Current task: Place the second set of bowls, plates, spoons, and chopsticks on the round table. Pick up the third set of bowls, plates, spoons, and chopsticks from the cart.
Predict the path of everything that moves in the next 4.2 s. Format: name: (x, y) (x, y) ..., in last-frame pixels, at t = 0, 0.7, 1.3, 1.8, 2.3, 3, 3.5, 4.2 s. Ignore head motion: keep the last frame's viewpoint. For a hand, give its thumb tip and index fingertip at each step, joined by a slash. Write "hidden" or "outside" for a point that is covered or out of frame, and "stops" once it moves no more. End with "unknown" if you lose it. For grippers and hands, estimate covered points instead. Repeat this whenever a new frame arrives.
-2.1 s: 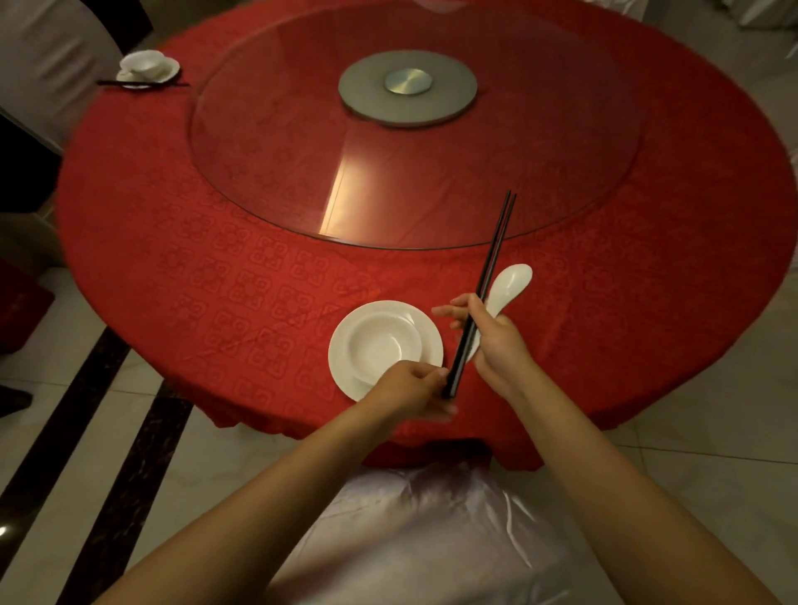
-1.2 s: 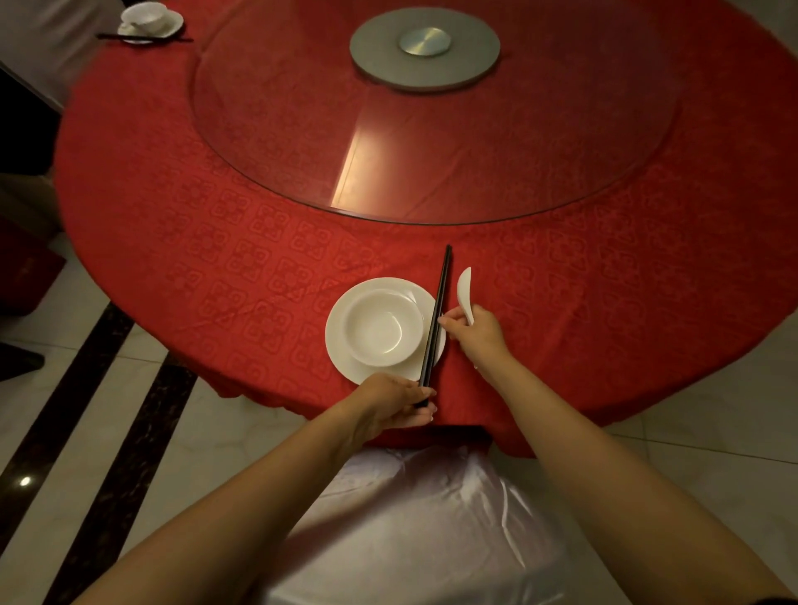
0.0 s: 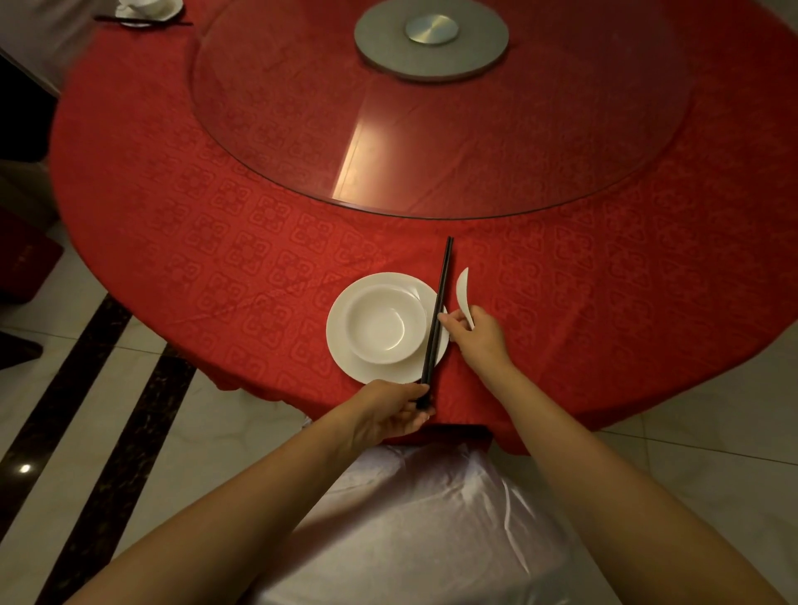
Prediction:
white ceramic spoon: (464, 302) (418, 310) (395, 330) (392, 330) (383, 330) hidden hidden hidden
left hand: (429, 390)/(430, 400) (345, 327)/(337, 314) (346, 342)/(345, 323) (347, 341)/(343, 323) (323, 314)/(309, 292) (163, 412)/(107, 377) outside unknown
right hand: (441, 314)/(449, 323) (432, 323)/(424, 302) (422, 331)/(405, 310) (419, 333)/(410, 306) (391, 335)/(405, 288) (233, 374)/(252, 304) outside unknown

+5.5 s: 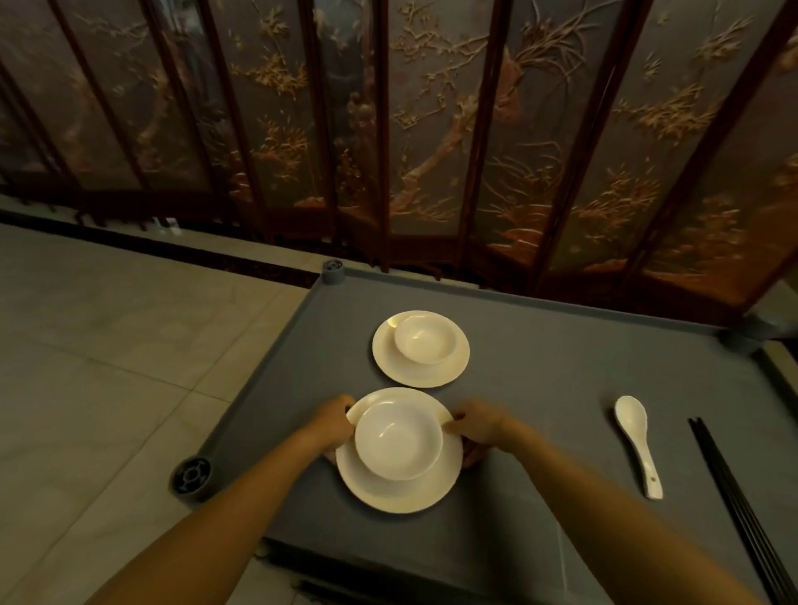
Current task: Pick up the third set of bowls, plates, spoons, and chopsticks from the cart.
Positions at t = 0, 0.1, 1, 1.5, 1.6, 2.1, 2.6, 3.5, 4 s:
white plate: (399, 454) (400, 453) (550, 407) (576, 422) (581, 426) (608, 436) (650, 456) (653, 458) (658, 457)
small white bowl: (399, 439) (399, 437) (554, 392) (580, 406) (584, 409) (612, 418) (654, 438) (656, 439) (661, 440)
white ceramic spoon: (638, 440) (638, 440) (638, 440) (638, 437) (637, 436) (762, 455) (747, 518) (732, 518) (720, 521)
pair of black chopsticks: (742, 509) (742, 509) (742, 509) (742, 509) (742, 509) (742, 509) (742, 509) (752, 541) (753, 544)
left hand: (361, 419)/(356, 415) (364, 416)/(358, 414) (502, 379)/(508, 372) (523, 393)/(529, 392) (524, 396)/(531, 395) (544, 403)/(551, 401) (578, 419)/(584, 419) stops
right hand: (445, 427)/(446, 428) (443, 429)/(444, 428) (632, 377)/(629, 404) (638, 459)/(649, 467) (645, 462)/(651, 467) (769, 479)/(782, 505) (774, 542)/(786, 554) (759, 543)/(773, 550) (750, 543)/(757, 549)

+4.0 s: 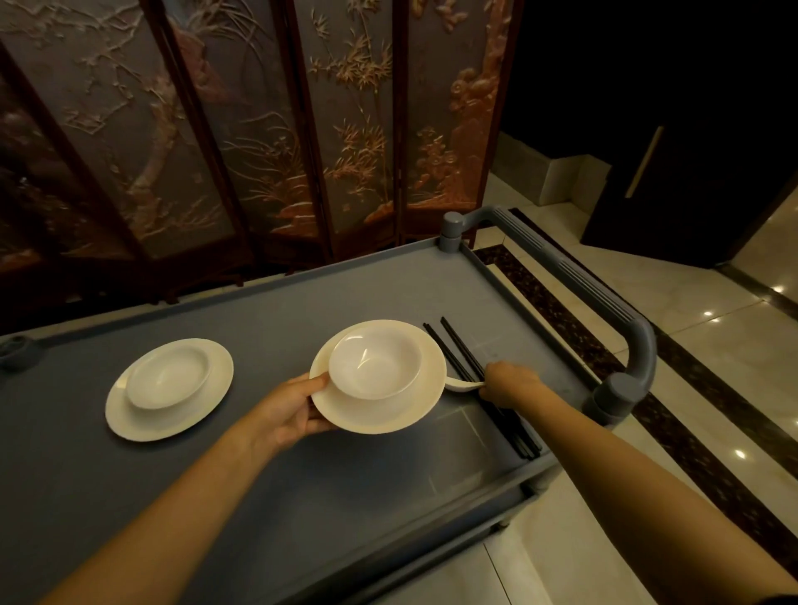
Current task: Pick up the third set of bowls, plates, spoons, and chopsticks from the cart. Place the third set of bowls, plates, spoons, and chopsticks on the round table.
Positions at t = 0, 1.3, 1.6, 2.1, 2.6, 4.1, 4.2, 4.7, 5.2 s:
white plate: (378, 378) (477, 429) (579, 604) hidden hidden hidden hidden hidden hidden
small white bowl: (374, 363) (484, 404) (599, 570) hidden hidden hidden hidden hidden hidden
white ceramic spoon: (465, 385) (603, 406) outside hidden hidden hidden hidden hidden hidden
pair of black chopsticks: (489, 387) (588, 434) outside hidden hidden hidden hidden hidden hidden
left hand: (334, 374)/(342, 371) (427, 393)/(439, 392) (513, 519)/(524, 517) unknown
right hand: (483, 389)/(490, 389) (579, 412)/(567, 431) outside unknown

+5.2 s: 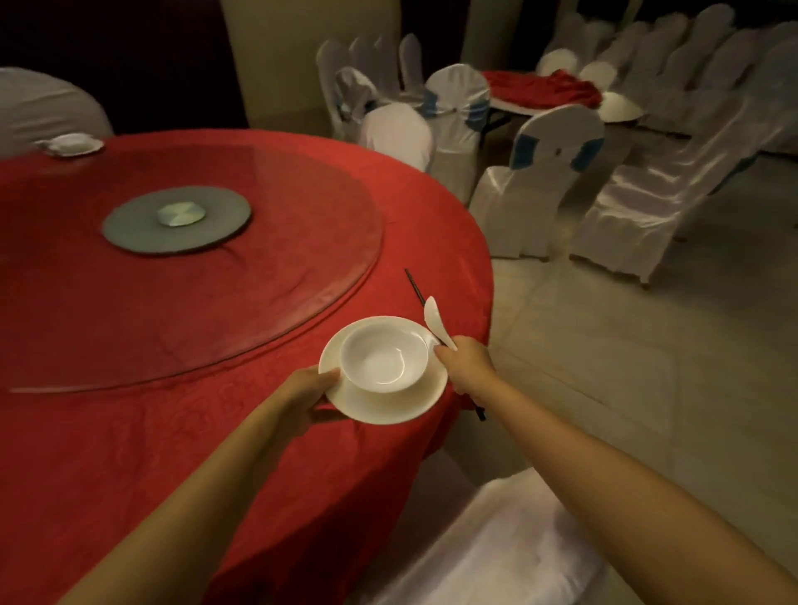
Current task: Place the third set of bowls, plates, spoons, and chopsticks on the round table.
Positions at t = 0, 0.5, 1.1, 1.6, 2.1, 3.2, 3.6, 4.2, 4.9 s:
white plate: (384, 373) (354, 406) (342, 409) stops
small white bowl: (384, 357) (352, 396) (338, 403) (336, 400) stops
white ceramic spoon: (438, 324) (388, 353) (374, 358) (373, 355) (374, 281) (357, 286) (375, 314) (370, 351) (367, 356)
pair of black chopsticks: (445, 346) (397, 358) (378, 357) (374, 355) (366, 291) (351, 307) (375, 339) (386, 375) (386, 377)
left hand: (340, 374)/(347, 370) (317, 422)/(304, 414) (302, 427)/(288, 421) (289, 420)/(276, 424) (341, 361)/(355, 365) (358, 363)/(378, 368) (390, 385)/(404, 384) (397, 413)/(411, 412) (397, 409)/(409, 413)
right hand: (440, 347)/(438, 358) (388, 373)/(391, 384) (374, 376)/(376, 385) (373, 370)/(373, 371) (347, 299)/(346, 305) (333, 303)/(338, 313) (350, 335)/(362, 336) (357, 370)/(359, 373) (355, 367)/(354, 372)

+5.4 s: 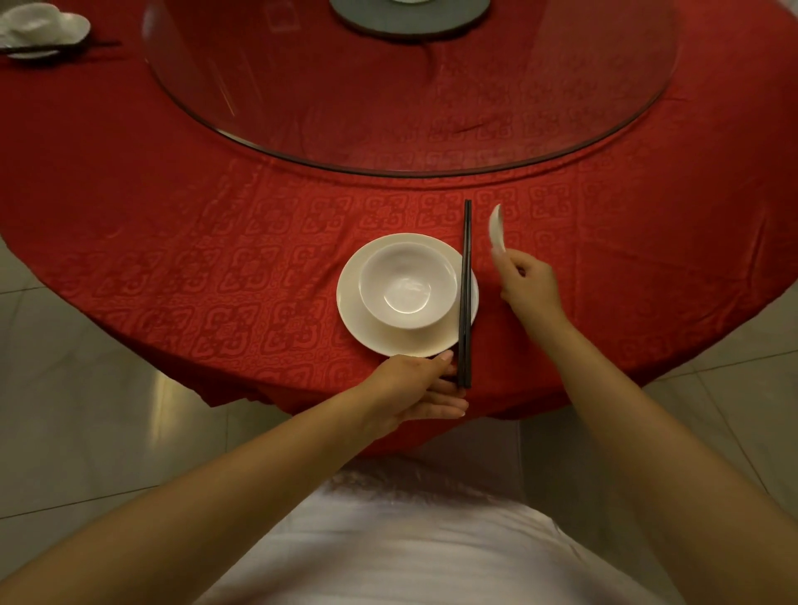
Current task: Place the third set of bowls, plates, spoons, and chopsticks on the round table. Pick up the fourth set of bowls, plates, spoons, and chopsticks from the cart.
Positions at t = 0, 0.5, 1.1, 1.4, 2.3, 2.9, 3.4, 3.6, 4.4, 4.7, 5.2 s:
white ceramic spoon: (497, 237) (445, 248) (418, 278) (417, 277) (430, 284) (430, 284) (430, 284) hidden hidden hidden hidden
left hand: (455, 352)/(462, 374) (368, 291)/(349, 278) (368, 301)/(372, 282) (365, 301)/(367, 299) (454, 351)/(469, 314) (324, 296)/(337, 281) outside outside outside outside outside
right hand: (493, 251)/(494, 276) (466, 263)/(456, 247) (449, 278)/(430, 266) (447, 279)/(430, 252) (478, 320)/(476, 318) (450, 234)/(452, 233) (31, 339)/(68, 281) outside outside outside outside

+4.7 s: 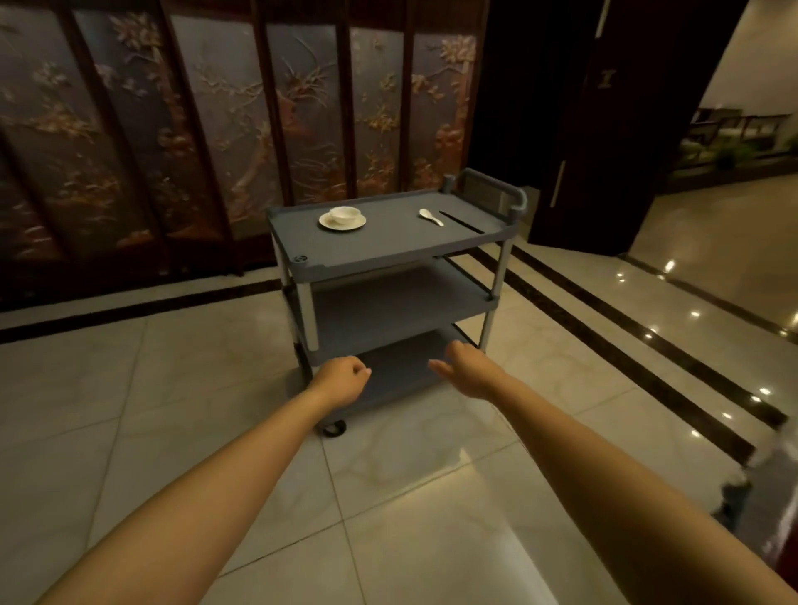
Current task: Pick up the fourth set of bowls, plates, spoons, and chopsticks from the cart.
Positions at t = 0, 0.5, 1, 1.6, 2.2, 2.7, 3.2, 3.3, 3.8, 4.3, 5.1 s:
white plate: (342, 222) (342, 222) (342, 222) (342, 222) (344, 224) (355, 216) (379, 196) (384, 195) (397, 196) (410, 195) (429, 192)
small white bowl: (344, 215) (344, 215) (344, 215) (344, 215) (345, 218) (356, 209) (380, 189) (384, 187) (398, 188) (411, 187) (430, 184)
white ceramic spoon: (430, 217) (430, 217) (430, 217) (430, 217) (430, 217) (430, 217) (430, 217) (430, 217) (430, 219) (446, 211) (458, 219)
left hand: (366, 370)/(364, 380) (360, 267)/(361, 274) (341, 224)/(338, 229) (324, 224)/(317, 227) (325, 227)/(324, 228) (337, 219)/(336, 221) (365, 195)/(367, 197) (370, 194)/(372, 193) (384, 193)/(384, 195) (396, 192)/(397, 194) (415, 189)/(416, 190)
right hand: (429, 363)/(449, 362) (401, 261)/(414, 266) (384, 214)/(390, 222) (367, 213)/(369, 223) (362, 220)/(363, 224) (373, 212)/(372, 214) (397, 188)/(395, 193) (405, 181)/(402, 190) (428, 223)/(433, 219) (450, 215)/(453, 215) (462, 222)/(463, 222)

